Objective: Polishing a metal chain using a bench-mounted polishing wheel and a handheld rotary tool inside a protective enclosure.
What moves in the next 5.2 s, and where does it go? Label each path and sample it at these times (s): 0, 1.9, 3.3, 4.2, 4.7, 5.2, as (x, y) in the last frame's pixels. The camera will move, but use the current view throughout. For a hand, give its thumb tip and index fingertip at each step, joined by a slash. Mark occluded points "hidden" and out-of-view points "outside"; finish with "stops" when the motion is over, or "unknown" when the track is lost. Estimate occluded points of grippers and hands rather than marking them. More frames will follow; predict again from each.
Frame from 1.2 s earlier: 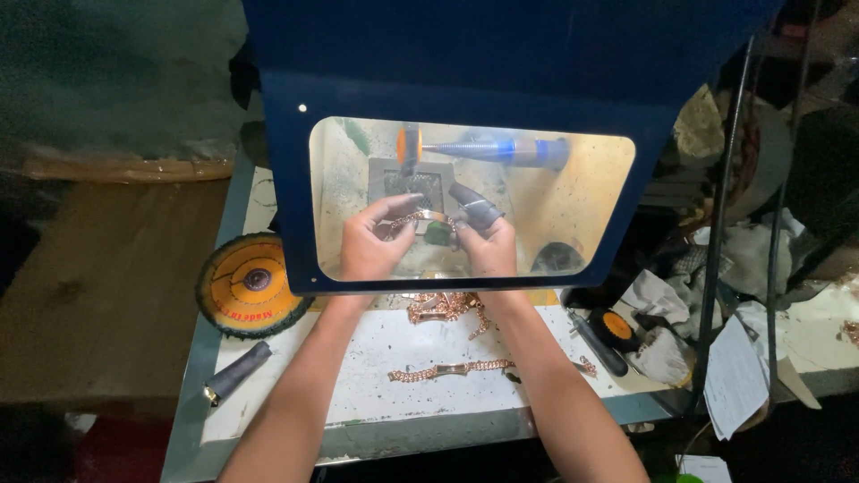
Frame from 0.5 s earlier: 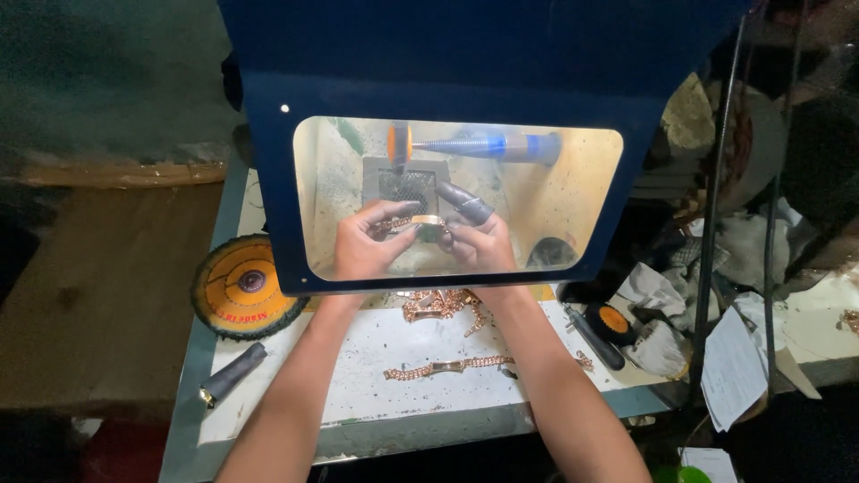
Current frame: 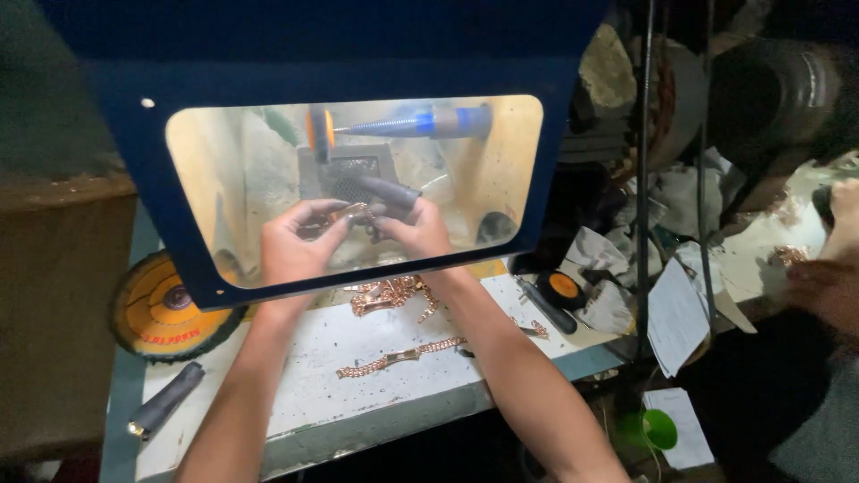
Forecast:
rose-gold chain bracelet with plate: (357, 211) outside outside outside hidden hidden
left hand: (353, 219)/(348, 200) outside outside outside unknown
right hand: (366, 221)/(365, 184) (370, 235)/(344, 198) (366, 233)/(354, 195) (374, 225)/(370, 201) (391, 216)/(399, 207) (390, 236)/(386, 217)

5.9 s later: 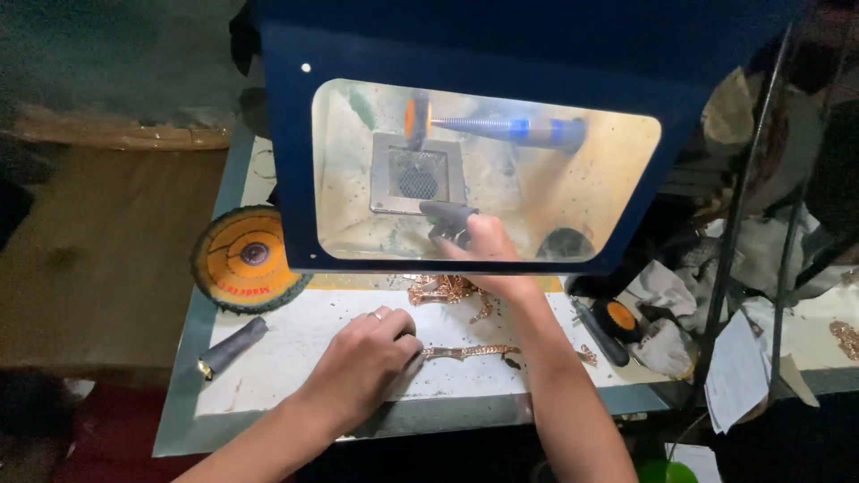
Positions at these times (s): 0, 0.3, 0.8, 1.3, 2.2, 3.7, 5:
rose-gold chain bracelet with plate: (454, 353) (410, 326) (395, 195) (375, 188) (374, 186) (429, 186) (442, 195)
green polishing compound bar: hidden hidden (444, 215) (433, 186) (427, 166) (432, 216) (432, 216)
left hand: (413, 351)/(402, 360) (406, 317)/(405, 303) (397, 183)/(390, 172) (388, 174)/(389, 164) (394, 177)/(387, 162) (413, 182)/(399, 174) (427, 194)/(427, 187)
right hand: (434, 239)/(422, 216) (420, 237)/(418, 214) (450, 218)/(452, 209) (426, 191)/(447, 148) (423, 176)/(448, 154) (442, 193)/(447, 211) (450, 216)/(448, 224)

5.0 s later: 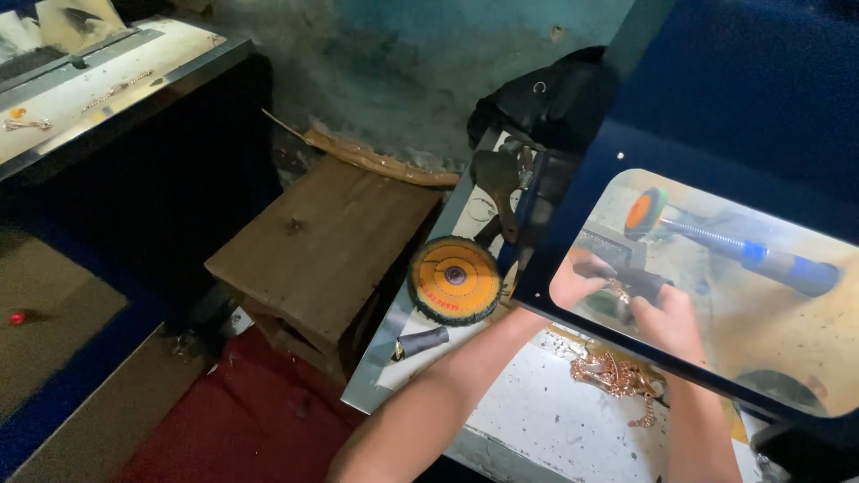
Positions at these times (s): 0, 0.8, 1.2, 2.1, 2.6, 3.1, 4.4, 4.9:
rose-gold chain bracelet with plate: (616, 286) (615, 283) (625, 275) (622, 256) (634, 250) (635, 249) (641, 255) (636, 260)
left hand: (613, 279)/(615, 272) (624, 280)/(627, 266) (616, 271)/(618, 256) (619, 255)/(613, 232) (628, 240)/(627, 228) (632, 245)/(632, 229) (644, 249)/(643, 229) (631, 248)/(632, 227)
right hand: (634, 308)/(627, 314) (604, 276)/(616, 291) (614, 277)/(618, 271) (618, 256)/(612, 263) (640, 239)/(634, 251) (644, 239)/(634, 252) (642, 239)/(627, 248) (639, 243)/(626, 250)

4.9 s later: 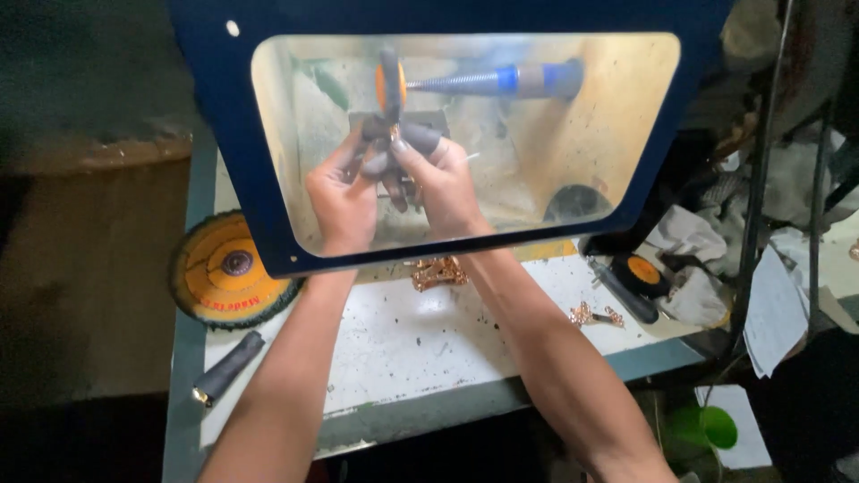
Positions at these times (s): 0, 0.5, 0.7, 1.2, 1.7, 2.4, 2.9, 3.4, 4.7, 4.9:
rose-gold chain bracelet with plate: (397, 156) (398, 168) (399, 167) (402, 162) (407, 154) (404, 153) (410, 158) (403, 156) (421, 147) (419, 158)
left hand: (388, 143)/(378, 118) (379, 143)/(379, 120) (380, 142)/(377, 118) (391, 142)/(379, 116) (394, 137)/(390, 117) (387, 139)/(380, 117) (391, 136)/(384, 116) (389, 137)/(385, 118) (421, 195)/(404, 181) (408, 180)/(399, 170)
right hand: (386, 137)/(379, 151) (390, 143)/(374, 146) (391, 141)/(376, 148) (394, 136)/(380, 141) (399, 130)/(386, 154) (399, 135)/(401, 167) (399, 133)/(400, 169) (390, 132)/(383, 166) (398, 139)/(400, 111) (398, 142)/(404, 118)

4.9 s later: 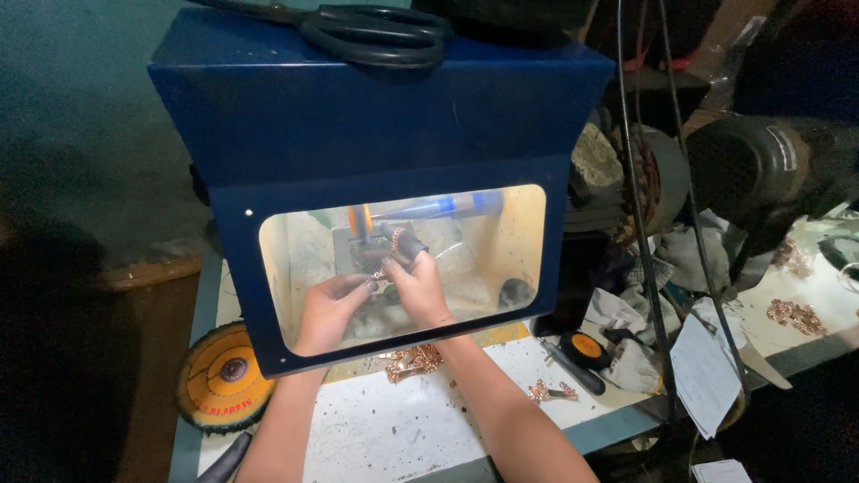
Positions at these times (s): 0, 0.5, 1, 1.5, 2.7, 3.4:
rose-gold chain bracelet with plate: (385, 264) (361, 278) (344, 271) (353, 268) (374, 273) (381, 279)
left hand: (378, 282)/(371, 274) (354, 270)/(348, 267) (343, 269)/(336, 261) (346, 272)/(341, 258) (367, 273)/(359, 264) (365, 276)/(356, 268)
right hand: (365, 256)/(371, 237) (394, 293)/(403, 288) (364, 261)/(384, 222) (366, 259)/(387, 220) (392, 283)/(403, 294) (390, 285)/(388, 288)

